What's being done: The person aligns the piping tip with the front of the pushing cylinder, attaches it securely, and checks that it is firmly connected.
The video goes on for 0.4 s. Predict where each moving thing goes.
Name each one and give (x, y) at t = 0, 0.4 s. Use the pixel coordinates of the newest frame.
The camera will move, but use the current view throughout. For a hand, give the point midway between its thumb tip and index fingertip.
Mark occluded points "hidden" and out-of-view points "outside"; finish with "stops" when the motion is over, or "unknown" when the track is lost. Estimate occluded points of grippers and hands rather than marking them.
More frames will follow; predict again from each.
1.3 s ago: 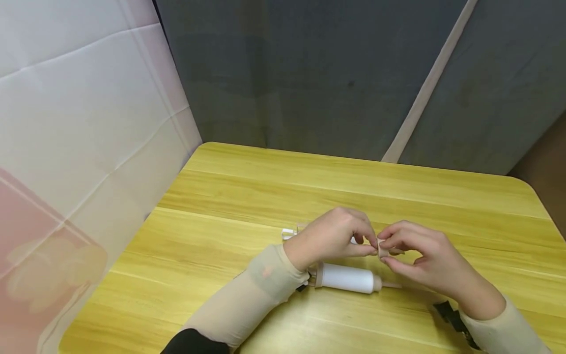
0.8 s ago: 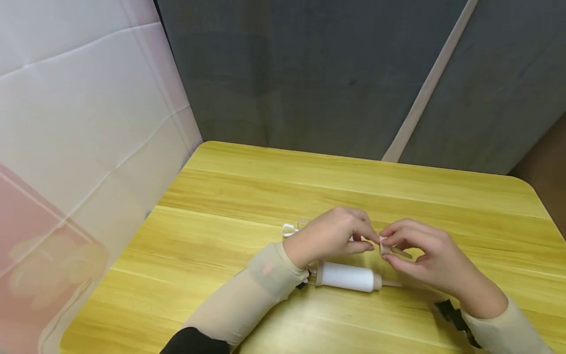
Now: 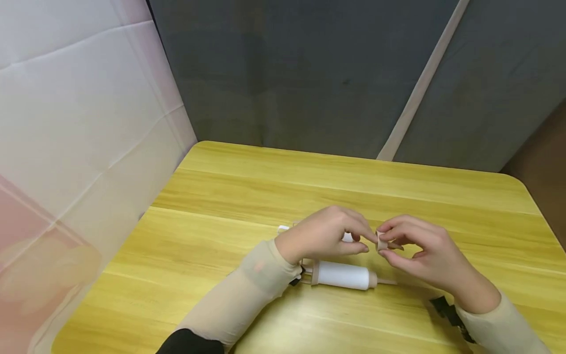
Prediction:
left hand: (360, 244) (327, 213)

